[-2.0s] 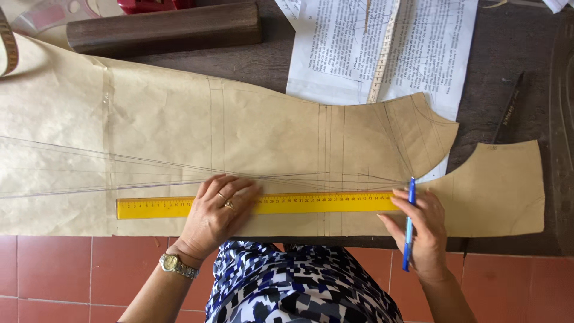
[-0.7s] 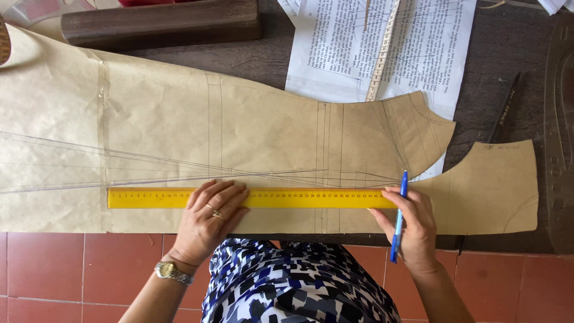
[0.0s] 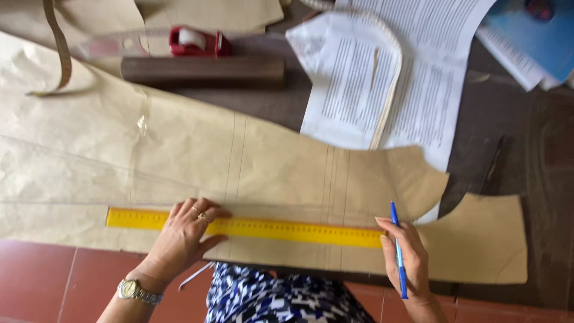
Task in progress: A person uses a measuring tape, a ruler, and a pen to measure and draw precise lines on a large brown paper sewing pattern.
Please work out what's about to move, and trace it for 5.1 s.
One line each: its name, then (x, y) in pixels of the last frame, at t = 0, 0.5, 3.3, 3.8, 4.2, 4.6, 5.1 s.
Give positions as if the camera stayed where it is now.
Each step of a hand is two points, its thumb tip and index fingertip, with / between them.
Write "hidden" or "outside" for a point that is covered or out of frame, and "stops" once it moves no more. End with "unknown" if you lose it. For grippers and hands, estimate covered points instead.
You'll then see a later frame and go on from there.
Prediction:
yellow ruler: (247, 228) (219, 164) (200, 111) (199, 100) (38, 137) outside outside
blue pen: (398, 250) (443, 122) hidden (220, 148) (94, 126) (54, 135) (170, 64)
left hand: (227, 238)/(228, 215) (201, 169)/(196, 168) (122, 139)/(118, 130) (144, 112)/(136, 114) outside outside outside
right hand: (384, 236)/(381, 222) (424, 118)/(423, 128) unknown

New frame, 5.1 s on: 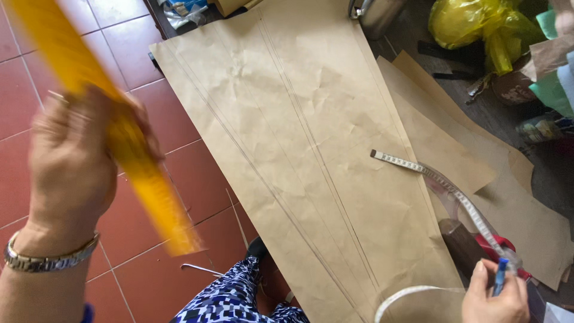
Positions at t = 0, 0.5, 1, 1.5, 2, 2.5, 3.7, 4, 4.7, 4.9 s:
yellow ruler: (103, 108) (185, 235) (187, 233) (185, 233) (185, 233) (186, 234) (190, 235) (191, 235) (183, 230) (186, 228)
blue pen: (500, 278) (411, 260) stops
left hand: (95, 86)/(116, 109) (227, 210)/(220, 215) (235, 204)/(228, 211) (237, 203)/(227, 210) (237, 203)/(227, 210) (236, 204)/(227, 210) (238, 203)/(228, 210) (239, 204)/(228, 210) (233, 204)/(223, 210) (232, 202)/(224, 209)
right hand: (482, 263)/(484, 264) (406, 250)/(410, 260) (407, 251)/(409, 261) (408, 251)/(409, 262) (408, 251)/(410, 262) (408, 251)/(409, 263) (410, 252)/(411, 264) (410, 251)/(411, 263) (408, 249)/(408, 260) (408, 248)/(407, 261)

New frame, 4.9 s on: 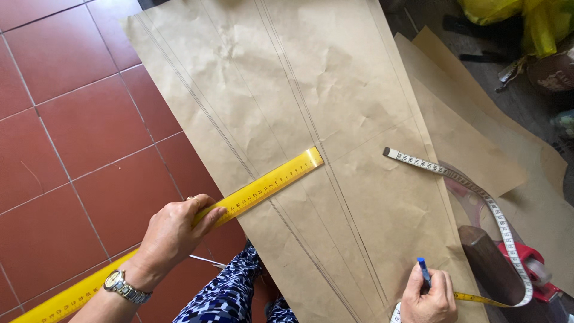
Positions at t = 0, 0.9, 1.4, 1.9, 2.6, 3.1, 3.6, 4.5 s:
yellow ruler: (169, 240) (139, 259) (132, 266) (132, 268) (137, 272) (139, 271) (68, 155) (315, 28)
blue pen: (424, 273) (424, 273) (426, 273) (427, 273) (427, 272) (428, 271) (427, 271) outside
left hand: (222, 210)/(213, 217) (189, 232)/(181, 232) (191, 232)/(182, 230) (191, 233)/(182, 232) (195, 237)/(184, 239) (196, 236)/(185, 238) (54, 130)/(58, 141) (295, 34)/(292, 31)
right hand: (422, 261)/(421, 275) (423, 260)/(421, 276) (424, 262)/(421, 279) (424, 261)/(422, 278) (425, 260)/(422, 278) (425, 260)/(423, 277) (422, 262)/(424, 275) outside

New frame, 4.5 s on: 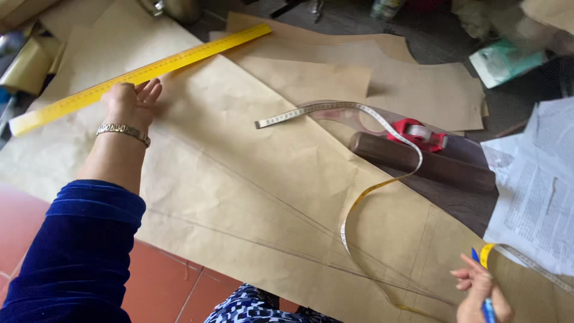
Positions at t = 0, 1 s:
blue pen: (483, 289) (405, 312)
white and yellow measuring tape: (346, 224) (366, 271)
left hand: (128, 91)/(130, 88) (372, 239)/(359, 234)
right hand: (489, 272)/(467, 257) (396, 308)/(402, 302)

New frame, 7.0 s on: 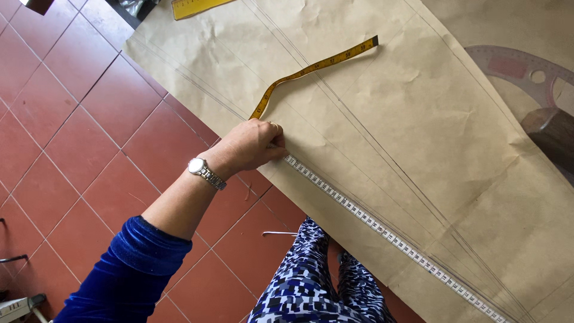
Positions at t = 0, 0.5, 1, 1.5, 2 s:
white and yellow measuring tape: (395, 240) (398, 241) (422, 265) (452, 287) hidden
left hand: (282, 155)/(277, 151) (285, 159)/(280, 147) (300, 163)/(307, 168) (325, 189)/(287, 159) unknown

